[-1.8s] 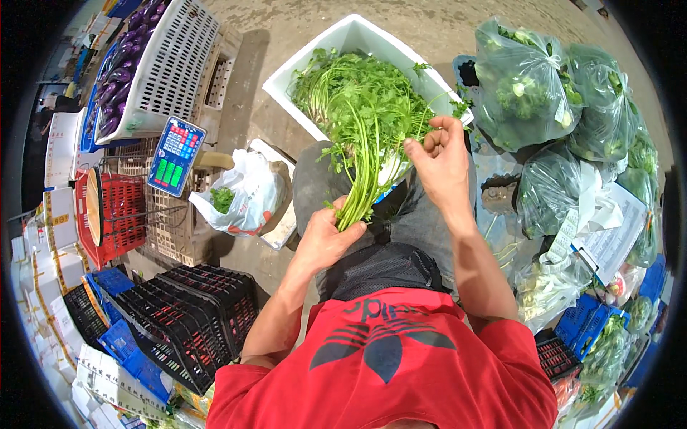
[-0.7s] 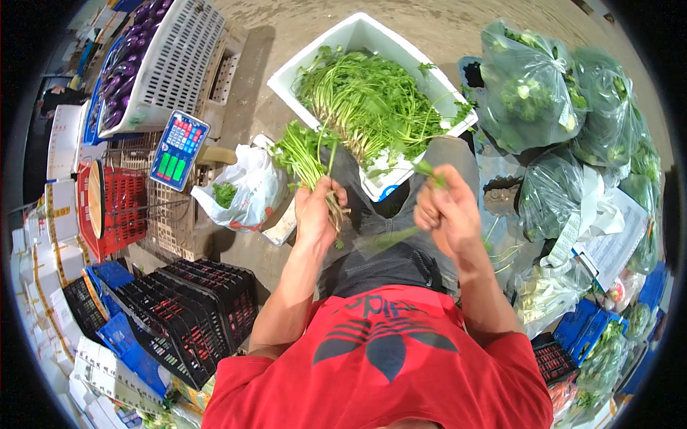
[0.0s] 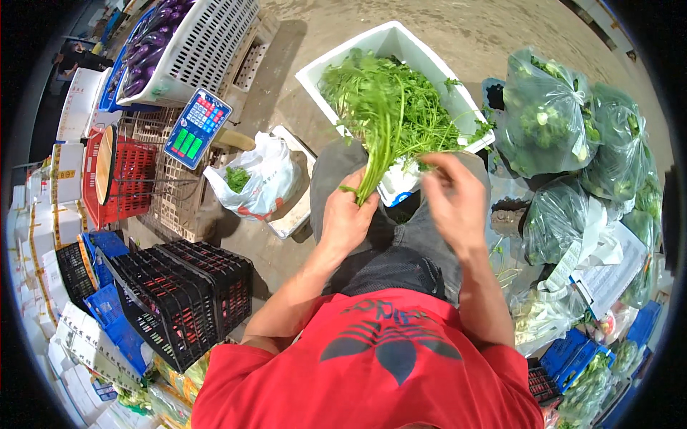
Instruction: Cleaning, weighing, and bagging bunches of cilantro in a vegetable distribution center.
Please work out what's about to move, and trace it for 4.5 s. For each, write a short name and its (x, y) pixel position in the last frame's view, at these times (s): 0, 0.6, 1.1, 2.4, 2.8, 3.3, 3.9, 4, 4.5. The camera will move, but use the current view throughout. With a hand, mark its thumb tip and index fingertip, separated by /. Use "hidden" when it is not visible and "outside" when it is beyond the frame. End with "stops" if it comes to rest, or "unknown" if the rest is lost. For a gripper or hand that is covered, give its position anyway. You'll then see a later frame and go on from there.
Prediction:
large cilantro bunch: (379, 145) (372, 163) (370, 154) (368, 154) (362, 176) (345, 158) (360, 147) (356, 145) (334, 142)
left hand: (374, 197)/(374, 168) (378, 192)/(376, 194) (379, 186)/(379, 184) (381, 196)/(382, 185) (349, 172)/(377, 183) (357, 166)/(362, 170) (368, 159)/(374, 160) (367, 161)/(369, 160) (341, 160)/(351, 161)
right hand: (433, 177)/(433, 160) (435, 156)/(431, 147) (440, 166)/(442, 156) (389, 148)/(395, 150) (393, 196)/(388, 186) (382, 275)/(375, 272) (421, 231)/(425, 216) (410, 223)/(409, 217) (499, 257)/(504, 242)

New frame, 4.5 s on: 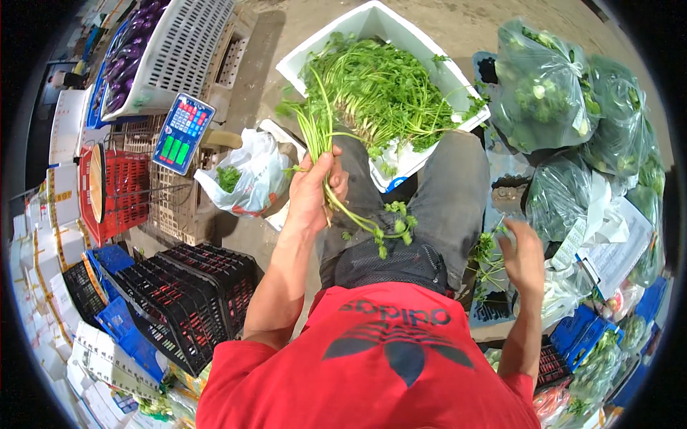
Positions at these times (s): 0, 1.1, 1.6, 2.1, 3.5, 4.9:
large cilantro bunch: (317, 134) (396, 169) (356, 144) (341, 119) (265, 196) hidden
white plastic bag with red print: (246, 176) (246, 176) (246, 176) (246, 176) (262, 202) (253, 187)
left hand: (325, 153)/(337, 152) (371, 238)/(369, 236) (362, 168)/(373, 176) (248, 167)/(240, 169) (226, 223)/(221, 213) (334, 92)/(333, 88)
right hand: (501, 240)/(506, 224) (402, 177)/(387, 171) (377, 234)/(364, 193) (329, 120)/(327, 125) (280, 174)/(276, 170) (469, 129)/(488, 120)

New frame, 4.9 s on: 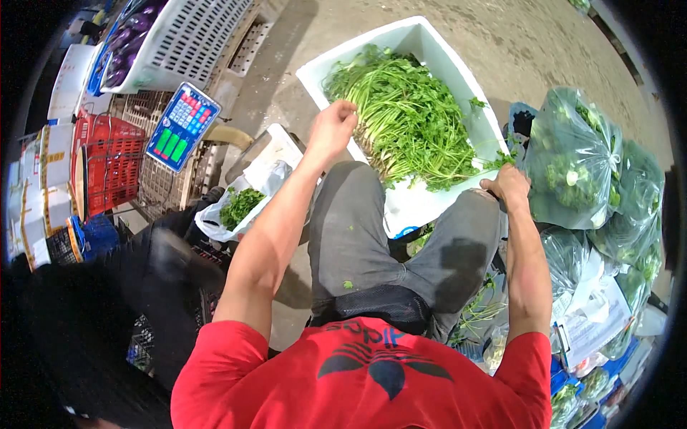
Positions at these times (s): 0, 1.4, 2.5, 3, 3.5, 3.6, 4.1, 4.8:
small cilantro bunch: hidden (373, 108) (412, 59) outside (314, 213) (310, 218) (346, 252) (350, 261)
left hand: (356, 118)/(355, 111) (376, 121)/(368, 122) (400, 49)/(377, 34) (158, 115)/(188, 114) (315, 265)/(322, 264) (313, 266)/(319, 265) (319, 298)/(318, 281) (327, 308)/(327, 300)
right hand: (486, 184)/(506, 178) (480, 183)/(503, 172) (347, 149)/(333, 127) (409, 165)/(410, 139) (356, 268)/(349, 270) (381, 288)/(375, 294) (478, 287)/(482, 278) (381, 250)/(378, 256)

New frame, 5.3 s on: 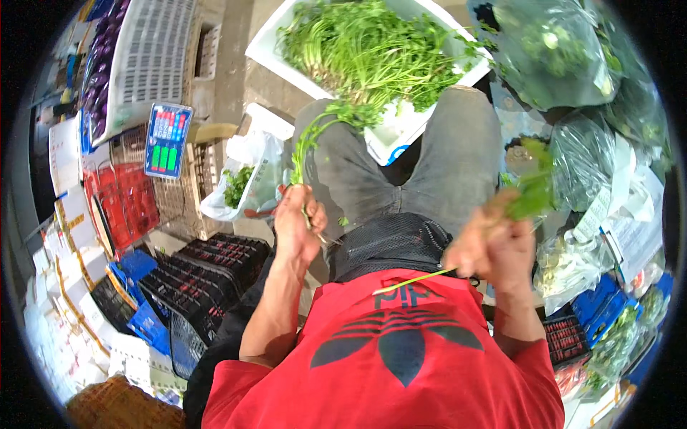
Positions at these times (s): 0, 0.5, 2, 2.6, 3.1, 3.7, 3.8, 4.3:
small cilantro bunch: (305, 145) (358, 133) (326, 199) (324, 208) (312, 205) (300, 224) (303, 226) (316, 220)
left hand: (300, 186)/(308, 192) (350, 202)/(351, 191) (311, 258)/(313, 250) (295, 252)/(307, 248) (293, 252)/(308, 249) (299, 251)/(315, 253) (300, 250)/(316, 252) (324, 254)/(329, 249)
right hand: (496, 220)/(489, 214) (490, 187)/(487, 168) (367, 188)/(369, 174) (375, 189)/(371, 169) (365, 195)/(362, 191) (361, 184)/(348, 159) (361, 190)/(353, 170) (340, 191)/(337, 174)

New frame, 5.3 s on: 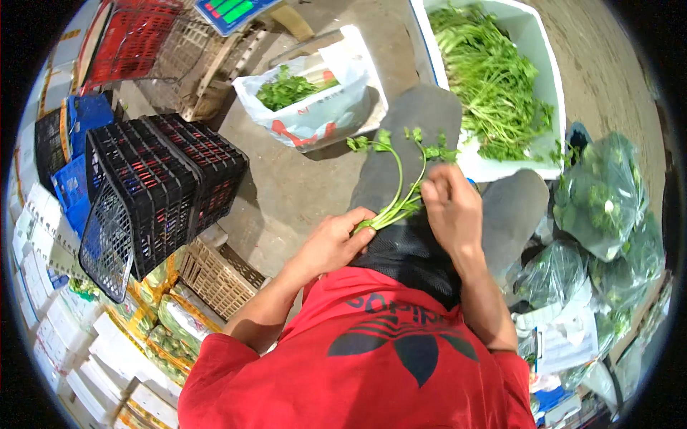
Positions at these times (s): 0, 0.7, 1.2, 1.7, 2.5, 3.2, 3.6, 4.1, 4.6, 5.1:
small cilantro bunch: (399, 198) outside (324, 109) hidden hidden hidden hidden hidden hidden hidden
white plastic bag with red print: (306, 99) (310, 97) (317, 116) (317, 115) (313, 117) (341, 115) (317, 131) (334, 124) (325, 112) (307, 95)
left hand: (372, 229)/(374, 225) (257, 94)/(247, 94) (252, 119)/(245, 101) (260, 132)/(257, 118) (230, 128)/(238, 105) (314, 122)/(315, 124) (281, 100)/(284, 106) (295, 106)/(306, 100) (304, 99)/(308, 102) (312, 83)/(295, 103)
right hand: (424, 191)/(434, 186) (350, 24)/(341, 23) (344, 126)/(352, 126) (349, 99)/(347, 69) (373, 118)/(387, 108) (329, 122)/(320, 112) (333, 114)/(327, 115) (335, 116)/(323, 111) (326, 112)/(326, 103) (333, 161)/(347, 118)

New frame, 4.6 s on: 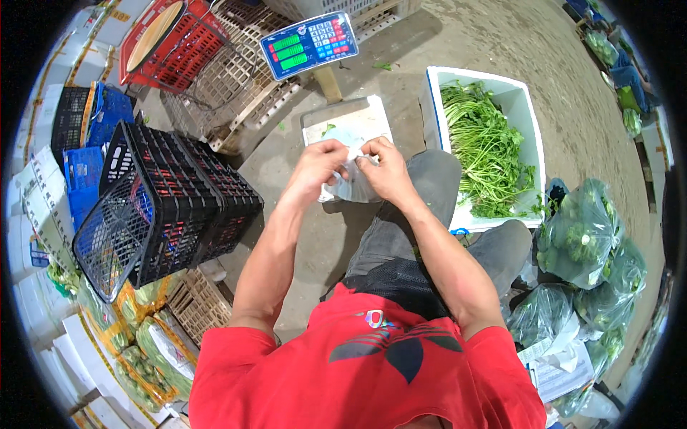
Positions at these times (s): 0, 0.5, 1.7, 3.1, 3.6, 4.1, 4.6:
white plastic bag with red print: (350, 166) (370, 149) (521, 305) stops
strip of white printed labels: hidden (537, 352) (537, 352) (531, 348) (512, 346) (513, 348) (529, 359)
left hand: (345, 149)/(347, 153) (378, 133)/(366, 145) (531, 301)/(532, 297) (517, 295)/(517, 294) (518, 290)/(518, 289) (519, 292)/(519, 291) (525, 340)/(524, 338)
right hand: (361, 163)/(360, 156) (376, 197)/(393, 165) (519, 350)/(527, 352) (515, 356)/(523, 355) (495, 366)/(501, 368) (498, 363)/(502, 361) (512, 373)/(515, 370)

